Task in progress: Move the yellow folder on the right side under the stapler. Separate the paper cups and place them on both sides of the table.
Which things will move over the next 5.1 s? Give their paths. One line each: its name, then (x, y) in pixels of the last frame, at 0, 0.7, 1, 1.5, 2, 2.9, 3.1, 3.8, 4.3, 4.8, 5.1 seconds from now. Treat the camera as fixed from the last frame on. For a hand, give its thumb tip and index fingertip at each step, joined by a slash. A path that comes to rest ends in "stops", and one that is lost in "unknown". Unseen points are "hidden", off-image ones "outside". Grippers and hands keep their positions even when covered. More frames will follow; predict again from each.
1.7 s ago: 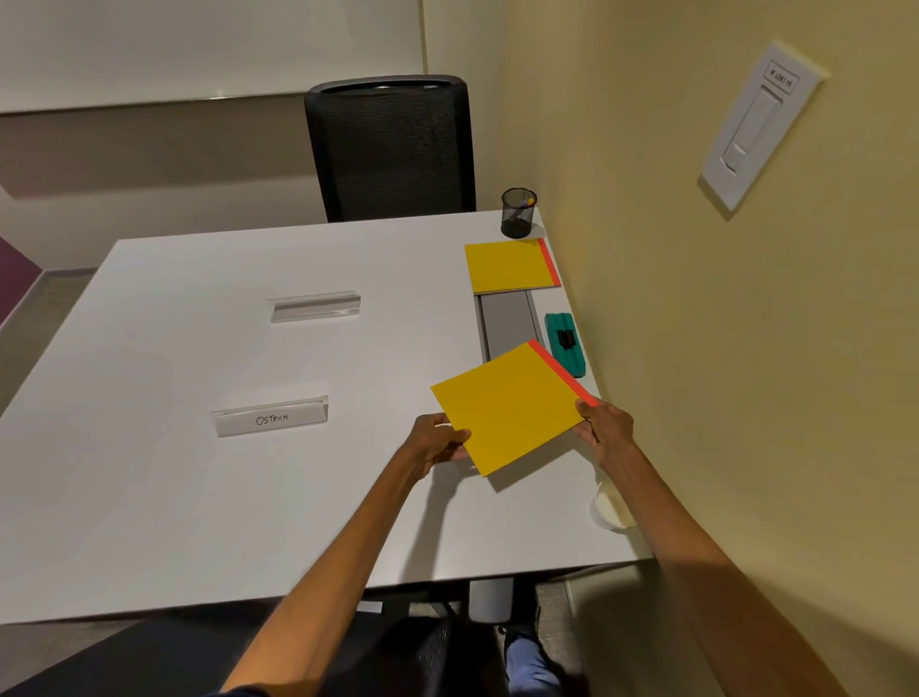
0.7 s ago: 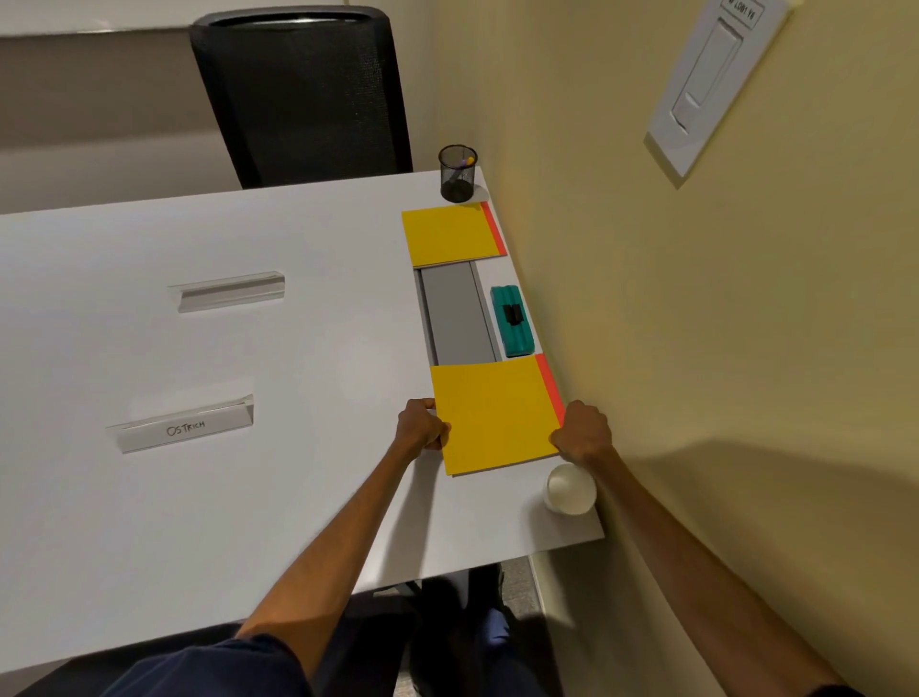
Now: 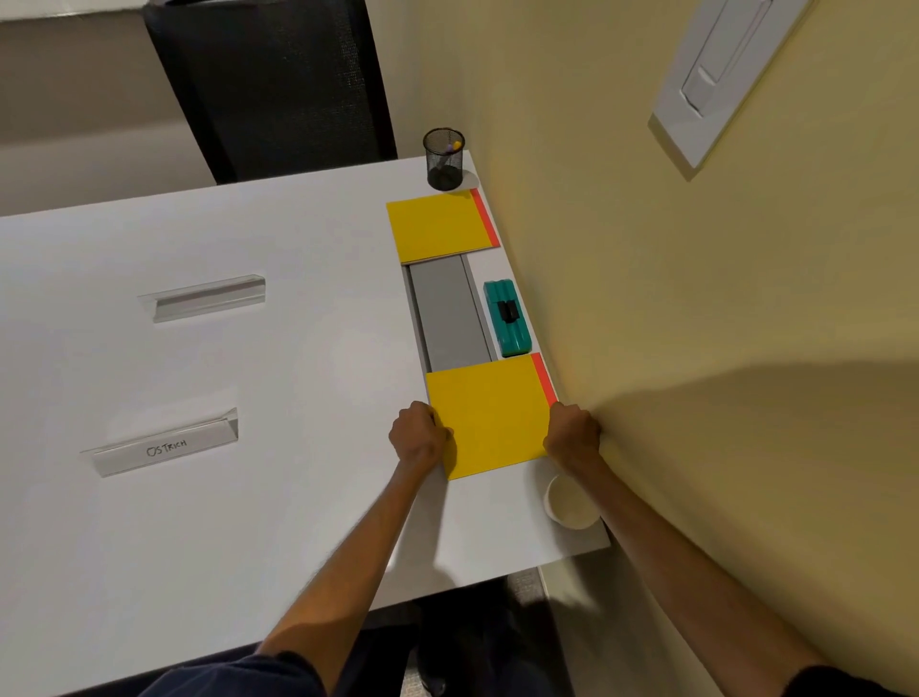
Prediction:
white paper cup: (572, 502) (572, 502) (572, 502) (572, 502) (569, 500) (568, 500) (574, 497) (478, 482) (280, 562) outside outside
white paper cup: hidden hidden hidden hidden hidden hidden hidden (473, 512) (280, 598) outside outside
left hand: (452, 428)/(431, 425) (461, 465)/(453, 434) (470, 493)/(478, 459) (543, 549)/(517, 489) (556, 551)/(541, 483) (562, 552)/(546, 488) (570, 548)/(548, 485) (495, 544)/(449, 480) (313, 623)/(254, 552) outside outside
right hand: (561, 428)/(560, 419) (539, 434)/(547, 432) (548, 445)/(555, 437) (586, 525)/(590, 463) (572, 546)/(582, 464) (561, 537)/(583, 469) (563, 533)/(584, 470) (469, 539)/(479, 452) (266, 638)/(275, 523) outside outside

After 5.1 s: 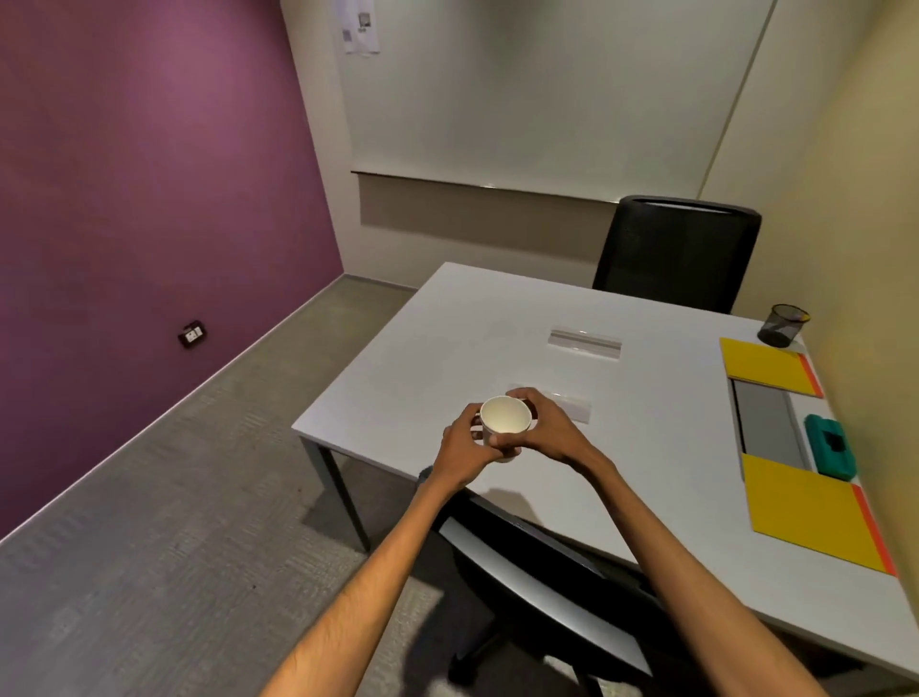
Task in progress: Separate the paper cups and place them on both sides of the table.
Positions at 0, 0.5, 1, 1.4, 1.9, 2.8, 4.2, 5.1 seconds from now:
white paper cup: (504, 417) (467, 374) (433, 341) (421, 330) (466, 349) (470, 402) stops
white paper cup: (500, 435) (462, 386) (425, 350) (406, 341) (415, 354) (418, 358) (372, 317) (316, 279)
left hand: (516, 454)/(493, 411) (473, 401)/(457, 372) (431, 362)/(426, 337) (406, 354)/(410, 334) (414, 369)/(414, 350) (420, 372)/(416, 350) (375, 333)/(370, 311) (303, 293)/(306, 283)
right hand: (490, 441)/(506, 397) (453, 390)/(468, 360) (416, 351)/(437, 329) (397, 330)/(426, 315) (449, 340)/(480, 339) (450, 398)/(484, 392) (358, 320)/(387, 307) (301, 278)/(331, 272)

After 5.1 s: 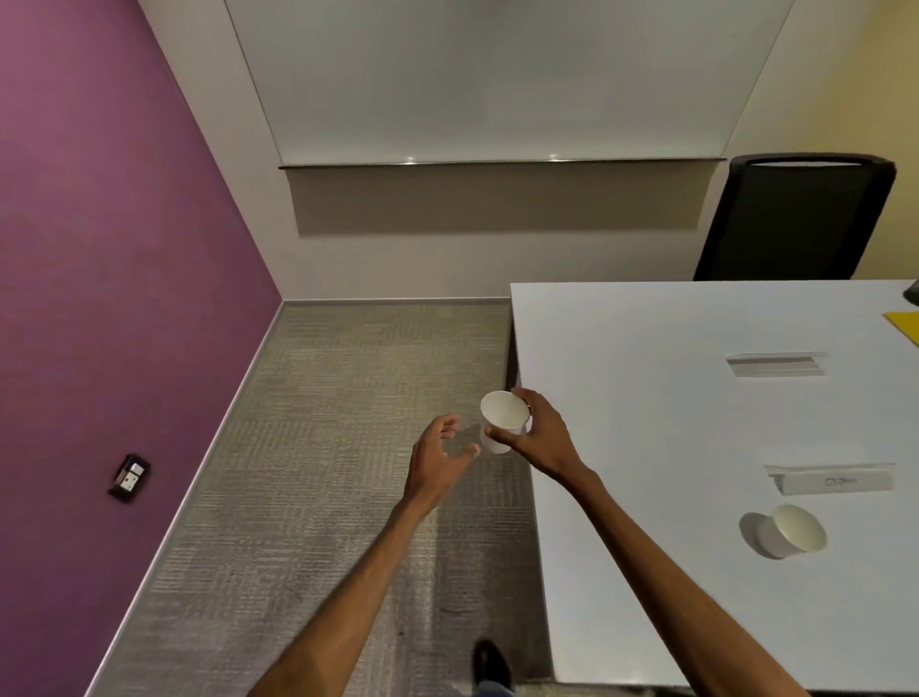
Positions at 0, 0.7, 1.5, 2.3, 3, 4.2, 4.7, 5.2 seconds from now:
white paper cup: (503, 418) (472, 294) (457, 204) (507, 172) (556, 158) (696, 210) (755, 244) (773, 263)
left hand: (480, 447)/(459, 419) (470, 321)/(459, 298) (446, 224)/(449, 210) (496, 185)/(502, 174) (540, 171)/(555, 163) (672, 216)/(696, 214) (731, 245)/(756, 251) (749, 263)/(776, 272)
right hand: (487, 429)/(510, 394) (460, 298)/(476, 281) (443, 202)/(462, 191) (495, 168)/(516, 165) (541, 151)/(564, 151) (683, 198)/(712, 209) (744, 228)/(771, 247) (768, 245)/(789, 267)

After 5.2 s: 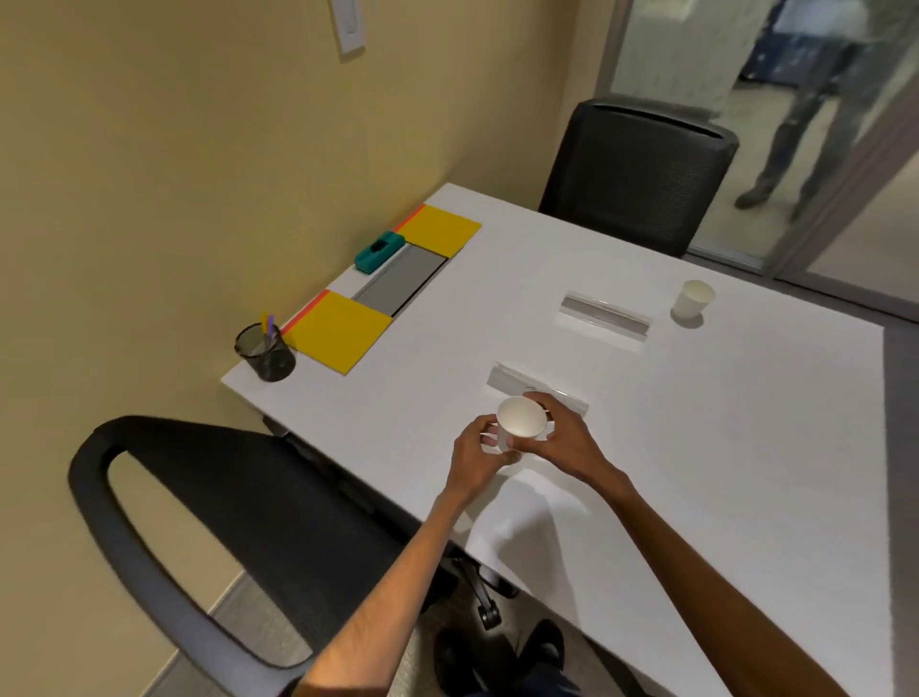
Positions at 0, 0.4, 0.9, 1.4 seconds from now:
white paper cup: (520, 423) (596, 422) (648, 438) (655, 446)
left hand: (520, 457)/(501, 425) (579, 455)/(572, 421) (595, 451)/(598, 426) (605, 462)/(605, 436)
right hand: (508, 441)/(523, 398) (579, 439)/(604, 405) (626, 447)/(663, 424) (638, 455)/(674, 433)

